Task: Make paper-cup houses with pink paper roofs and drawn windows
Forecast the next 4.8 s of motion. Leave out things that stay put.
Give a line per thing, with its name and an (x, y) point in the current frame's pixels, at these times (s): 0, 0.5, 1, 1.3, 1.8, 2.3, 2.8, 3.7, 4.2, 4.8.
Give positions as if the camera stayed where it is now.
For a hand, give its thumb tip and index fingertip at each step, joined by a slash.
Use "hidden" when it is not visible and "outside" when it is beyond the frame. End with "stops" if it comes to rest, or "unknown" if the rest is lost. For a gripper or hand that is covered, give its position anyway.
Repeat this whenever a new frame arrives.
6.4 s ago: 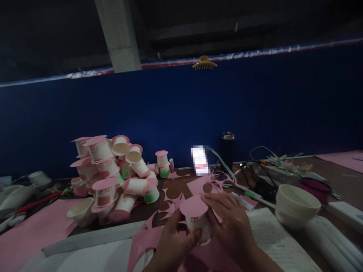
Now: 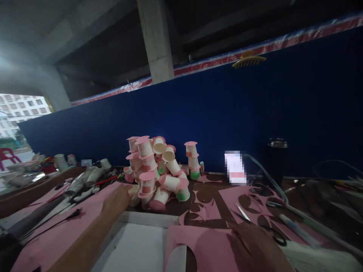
white paper cup: (133, 196) (135, 179) (198, 195) (238, 205) (213, 194) (210, 192) (220, 198) (222, 198) (221, 202) (219, 204)
white marker with pink tip: hidden hidden (305, 215) (305, 215) (305, 215) (305, 215) (298, 205) (285, 185) (238, 232) (246, 223)
pink marker cap: hidden hidden hidden hidden hidden hidden hidden (294, 169) (238, 215) (246, 198)
left hand: (137, 189)/(138, 189) (132, 193)/(133, 199) unknown
right hand: (235, 232)/(228, 226) (240, 226)/(232, 216) unknown

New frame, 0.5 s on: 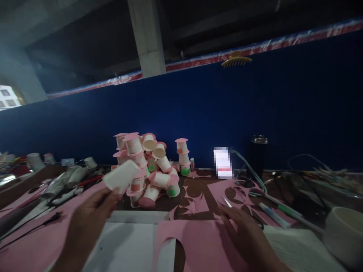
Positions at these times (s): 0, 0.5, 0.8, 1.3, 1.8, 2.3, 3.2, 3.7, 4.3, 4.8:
white paper cup: (121, 177) (186, 190) (223, 197) (201, 188) (198, 187) (207, 192) (209, 191) (208, 195) (207, 197) (205, 199)
white marker with pink tip: hidden (278, 202) (278, 202) (278, 202) (278, 202) (273, 193) (263, 177) (222, 221) (229, 213) (238, 210)
pink marker cap: hidden hidden hidden hidden hidden hidden (271, 162) (223, 205) (230, 190) (229, 190)

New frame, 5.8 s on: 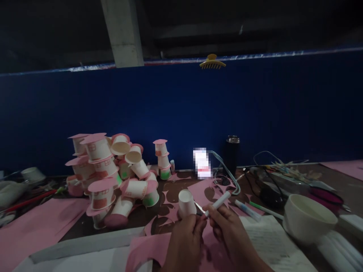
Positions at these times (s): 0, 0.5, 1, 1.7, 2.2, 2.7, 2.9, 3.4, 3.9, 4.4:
white paper cup: (187, 205) (187, 205) (186, 204) (193, 207) (200, 196) (185, 197) (189, 199) (193, 199) (195, 203) (189, 200)
white marker with pink tip: (218, 203) (227, 192) (224, 198) (223, 211) (226, 209) (229, 221) (231, 227) (225, 229) (224, 229) (233, 229)
pink marker cap: (202, 220) (203, 231) (203, 243) stops
left hand: (201, 218)/(203, 233) (211, 235)/(208, 249) (191, 209)/(176, 192) (195, 208)/(188, 195) (188, 205)/(196, 207) (191, 207)/(188, 208) (191, 208)/(191, 211) (199, 213)/(200, 212) (200, 213)/(202, 224) (200, 214)/(202, 212)
right hand: (207, 204)/(206, 213) (217, 193)/(220, 200) (213, 199)/(211, 198) (208, 205)/(209, 205) (210, 205)/(209, 205) unknown

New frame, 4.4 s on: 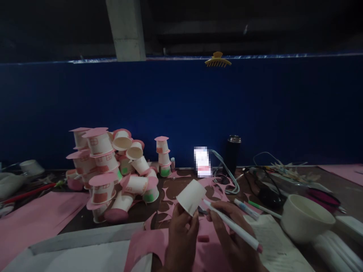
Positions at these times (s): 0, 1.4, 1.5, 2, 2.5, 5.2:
white paper cup: (191, 196) (185, 196) (185, 196) (194, 204) (196, 200) hidden
white marker with pink tip: (234, 226) (231, 230) (231, 230) (229, 227) (226, 220) (219, 221)
left hand: (201, 211)/(203, 209) (196, 206)/(195, 206) (197, 207)/(194, 205) (199, 210)/(200, 219) (194, 211)/(199, 213) unknown
right hand: (216, 215)/(214, 205) (214, 217)/(210, 203) (214, 218)/(210, 204) (212, 218)/(210, 205) (211, 216)/(208, 206) (208, 217)/(203, 215)

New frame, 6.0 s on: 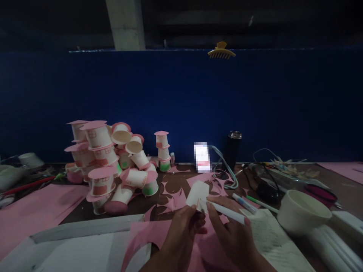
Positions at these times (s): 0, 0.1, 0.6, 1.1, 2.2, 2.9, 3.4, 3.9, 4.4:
white marker with pink tip: (226, 212) (226, 212) (225, 211) (226, 210) (227, 210) (227, 209) (228, 209) (230, 200) (221, 199)
left hand: (197, 204)/(201, 208) (197, 204)/(202, 208) (196, 204)/(200, 209) (194, 203)/(199, 207) (192, 203)/(197, 205) (191, 203)/(193, 203) (190, 202)/(191, 201) (188, 201)/(189, 200) (199, 210)/(196, 210)
right hand: (210, 208)/(208, 202) (210, 208)/(207, 202) (210, 207)/(207, 202) (211, 207)/(208, 203) (212, 205)/(207, 202) (212, 205)/(208, 202) (212, 205)/(209, 202) (219, 191)/(215, 186) (212, 192)/(209, 187)

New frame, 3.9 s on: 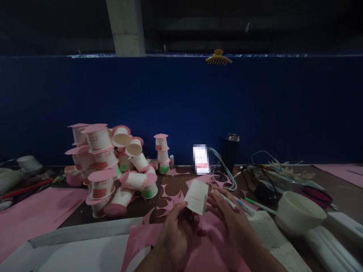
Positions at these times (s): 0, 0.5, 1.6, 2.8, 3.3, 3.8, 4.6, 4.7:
white marker with pink tip: (228, 202) (220, 201) (224, 212) (222, 213) (219, 214) (232, 210) (222, 203) (220, 201)
left hand: (187, 203)/(188, 202) (198, 212)/(195, 212) (195, 208)/(193, 211) (194, 207)/(193, 209) (193, 207)/(191, 209) (192, 205)/(190, 207) (196, 211)/(195, 210) (196, 211)/(195, 210)
right hand: (217, 193)/(214, 188) (211, 194)/(208, 189) (208, 208)/(204, 203) (207, 210)/(203, 206) (205, 212)/(200, 209) (215, 202)/(212, 195) (210, 193)/(210, 193) (212, 192)/(209, 192)

